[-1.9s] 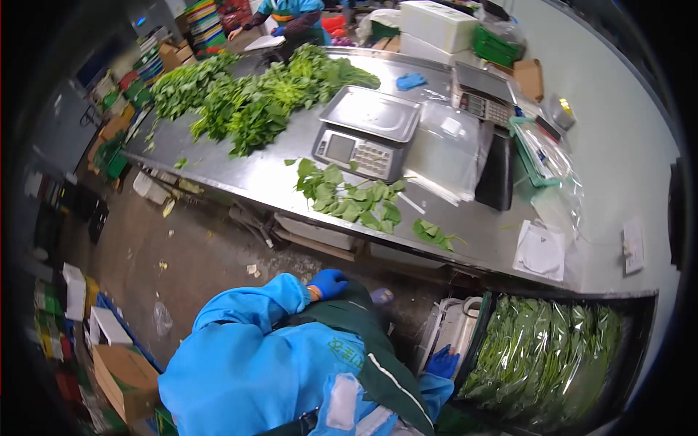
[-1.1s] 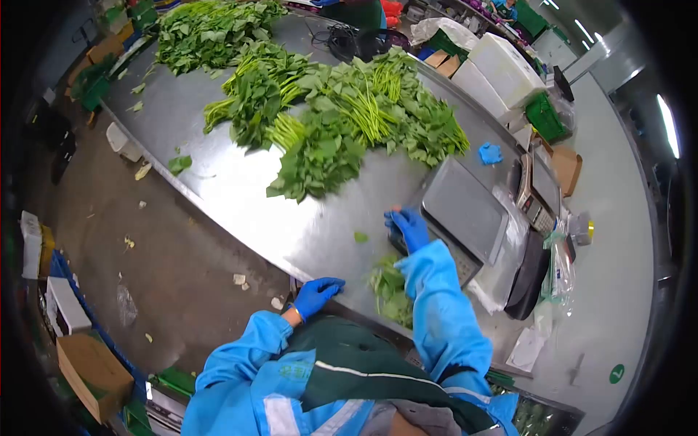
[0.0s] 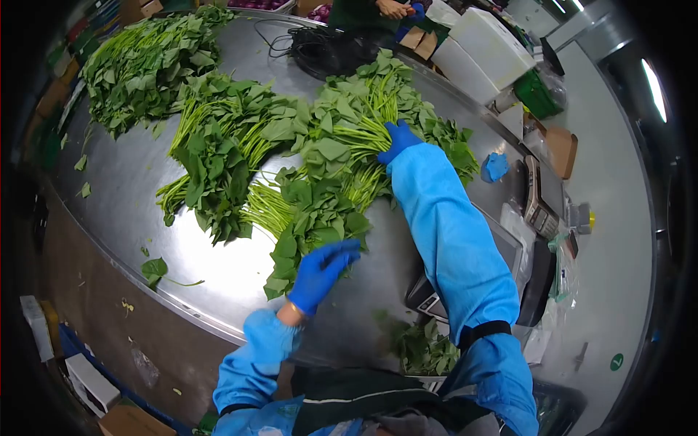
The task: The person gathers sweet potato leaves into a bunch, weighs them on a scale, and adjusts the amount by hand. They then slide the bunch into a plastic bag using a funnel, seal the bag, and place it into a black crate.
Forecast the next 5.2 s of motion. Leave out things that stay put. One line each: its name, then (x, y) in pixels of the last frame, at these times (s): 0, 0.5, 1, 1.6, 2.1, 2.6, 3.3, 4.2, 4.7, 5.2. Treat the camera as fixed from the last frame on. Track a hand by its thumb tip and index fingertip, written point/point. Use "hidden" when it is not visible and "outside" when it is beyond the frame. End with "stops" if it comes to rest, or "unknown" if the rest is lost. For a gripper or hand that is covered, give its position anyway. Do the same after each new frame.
large bunch of sweet potato leaves: (347, 136) (315, 150) (304, 156) (283, 159) (504, 226) (501, 248) (500, 256) stops
leafy bunch of sweet potato stems: (305, 220) (305, 220) (305, 220) (305, 220) (305, 220) (305, 220) (320, 240) (350, 296) (332, 291) (335, 311)
small bunch of sweet potato leaves: hidden hidden hidden hidden hidden hidden hidden hidden (399, 288) (436, 290)
left hand: (348, 258)/(356, 245) (337, 161)/(356, 160) (299, 170)/(322, 156) (315, 195)/(324, 179) (504, 279)/(498, 264) (332, 242)/(339, 220) (281, 250)/(280, 229) (357, 335)/(361, 325) (338, 339)/(338, 329) (314, 354)/(303, 339)
right hand: (380, 157)/(386, 124) (351, 188)/(361, 158) (369, 182)/(376, 161) (381, 191)/(391, 185) (474, 279)/(492, 262) (492, 288)/(505, 281) (455, 295)/(466, 280) (365, 328)/(363, 316) (377, 332)/(385, 308) (408, 335)/(430, 310)

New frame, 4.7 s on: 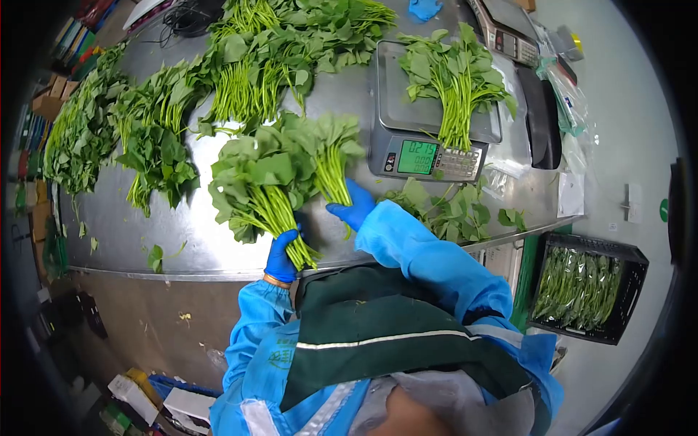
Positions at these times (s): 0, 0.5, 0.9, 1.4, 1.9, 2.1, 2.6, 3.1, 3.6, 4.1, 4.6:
large bunch of sweet potato leaves: (456, 85) (456, 85) (456, 85) (456, 85) (456, 85) (456, 85) (456, 85) (456, 85) (456, 85) (451, 69) (444, 75)
leafy bunch of sweet potato stems: (262, 187) (280, 207) stops
small bunch of sweet potato leaves: (329, 155) (362, 137) (340, 154) (358, 165) (332, 165) (323, 158) (336, 146) (334, 141) (391, 48) (428, 62) hidden
left hand: (295, 235)/(296, 225) (266, 258)/(255, 246) (371, 200)/(371, 182) (379, 216)/(379, 199) (360, 206)/(355, 188) (349, 197)/(344, 181) (361, 195)/(356, 177) (352, 181)/(350, 168) (415, 98)/(404, 89) (445, 98)/(426, 73) (416, 123)/(399, 99)
right hand: (326, 211)/(329, 182) (355, 201)/(369, 163) (364, 221)/(366, 178) (396, 168)/(405, 149) (416, 176)/(403, 167) (397, 205)/(388, 201) (371, 186)/(372, 173) (384, 196)/(378, 195) (437, 192)/(436, 183) (451, 91)/(455, 81) (480, 121)/(485, 113)

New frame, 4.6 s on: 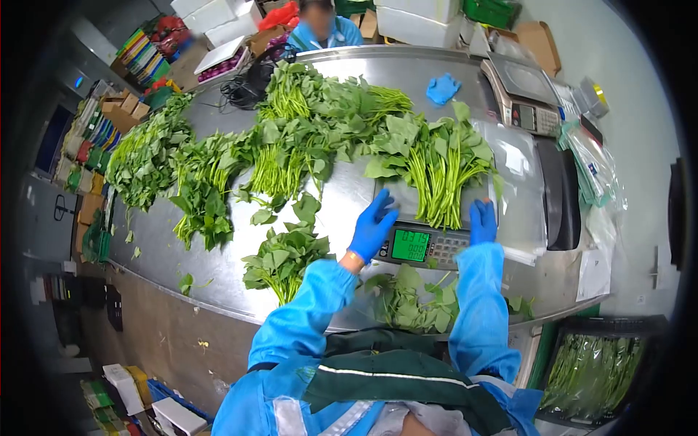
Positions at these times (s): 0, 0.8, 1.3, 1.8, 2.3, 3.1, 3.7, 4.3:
a few sweet potato stems: hidden hidden hidden hidden hidden hidden (277, 280) (272, 264)
left hand: (393, 215)/(383, 193) (283, 311)/(270, 302) (268, 308)/(266, 303) (276, 314)/(274, 304) (284, 313)/(272, 299) (271, 308)/(261, 298) (288, 300)/(298, 290) (290, 302)/(297, 295)
right hand: (473, 209)/(483, 199) (377, 296)/(373, 288) (373, 307)/(368, 299) (363, 310)/(359, 303) (311, 325)/(309, 316) (277, 290)/(283, 291) (295, 310)/(301, 311) (303, 298)/(302, 295)

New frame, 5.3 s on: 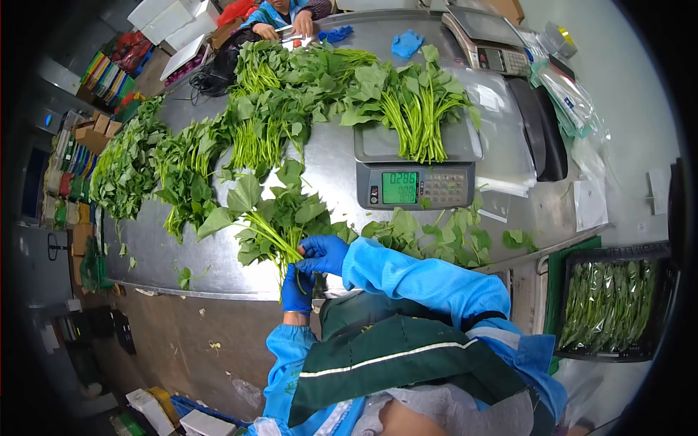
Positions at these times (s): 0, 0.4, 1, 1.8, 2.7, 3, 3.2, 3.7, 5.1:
a few sweet potato stems: (256, 221) (255, 212) (387, 73) hidden hidden hidden hidden hidden hidden
black funnel sheet: (539, 131) (539, 131) (539, 131) (539, 131) (537, 136) (533, 164) stops
left hand: (296, 268)/(303, 261) (309, 266)/(309, 256) (300, 260)/(308, 251) (409, 119)/(398, 105) (350, 257)/(344, 248) (359, 234)/(353, 225) (383, 189)/(377, 179) (434, 128)/(424, 105) (374, 144)/(366, 132)
right hand: (298, 266)/(298, 254) (301, 267)/(300, 252) (387, 136)/(395, 128) (440, 163)/(446, 154) (536, 173)/(540, 169) (525, 192)/(531, 182) (510, 158)/(516, 142) (441, 112)/(439, 103) (461, 137)/(462, 130)

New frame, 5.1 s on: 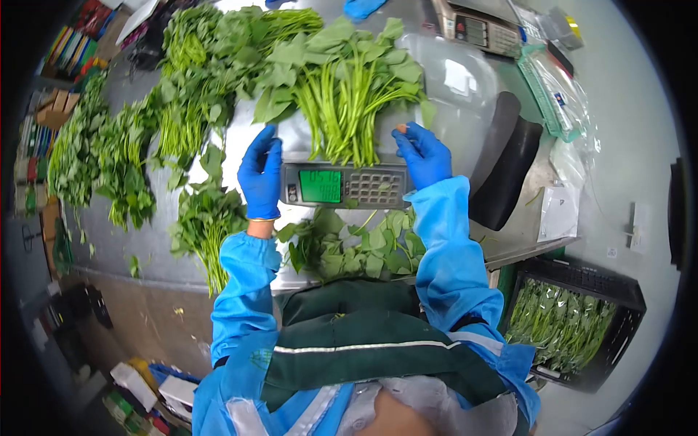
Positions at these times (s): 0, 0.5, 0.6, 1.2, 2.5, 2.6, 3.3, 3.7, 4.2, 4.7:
left hand: (278, 149)/(269, 133) (229, 268)/(218, 264) (226, 267)/(218, 264) (208, 280)/(203, 271) (283, 154)/(280, 138) (268, 156)/(265, 140) (346, 160)/(334, 140) (327, 150)/(340, 146) (324, 185)/(341, 193) (278, 117)/(287, 115)
right hand: (398, 140)/(401, 129) (379, 201)/(380, 188) (376, 204)/(377, 189) (371, 228)/(371, 216) (362, 239)/(365, 224) (362, 232)/(365, 219) (366, 224)/(368, 211) (363, 223)/(364, 212) (365, 219)/(365, 205) (396, 130)/(395, 126)

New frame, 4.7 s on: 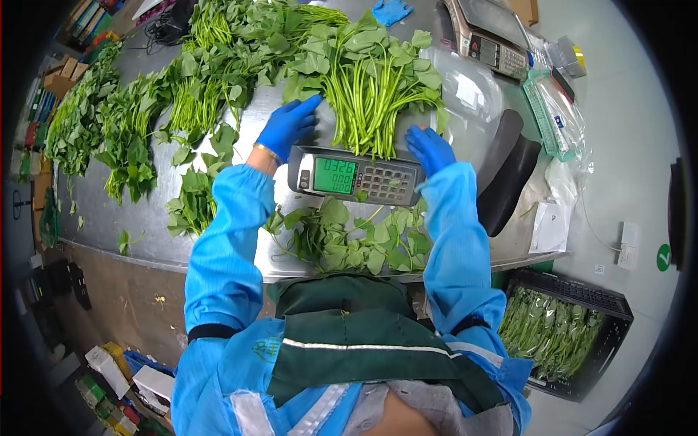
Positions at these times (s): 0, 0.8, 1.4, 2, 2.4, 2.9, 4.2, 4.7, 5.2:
large bunch of sweet potato leaves: (366, 87) (507, 127) (511, 158) (505, 165) (505, 165) (520, 181) (522, 209) (512, 230) (512, 233)
black funnel sheet: (506, 169) (506, 169) (506, 169) (499, 191) (508, 189) (513, 195) (511, 211) (505, 255) (499, 235)
clear plastic bag: (469, 109) (469, 109) (469, 109) (469, 109) (469, 109) (469, 109) (469, 109) (477, 134) (498, 133)
left hand: (309, 100)/(314, 101) (491, 158)/(491, 154) (493, 190)/(485, 166) (470, 176)/(462, 153) (469, 179)/(465, 166) (503, 168)/(506, 165) (510, 210)/(503, 209) (466, 179)/(470, 168) (504, 164)/(504, 160)
right hand: (414, 128)/(411, 126) (459, 173)/(476, 152) (479, 197)/(494, 188) (517, 219)/(517, 210) (529, 211)/(529, 202) (516, 214)/(516, 207) (523, 216)/(530, 191) (506, 281)/(522, 255) (505, 249)/(513, 224)

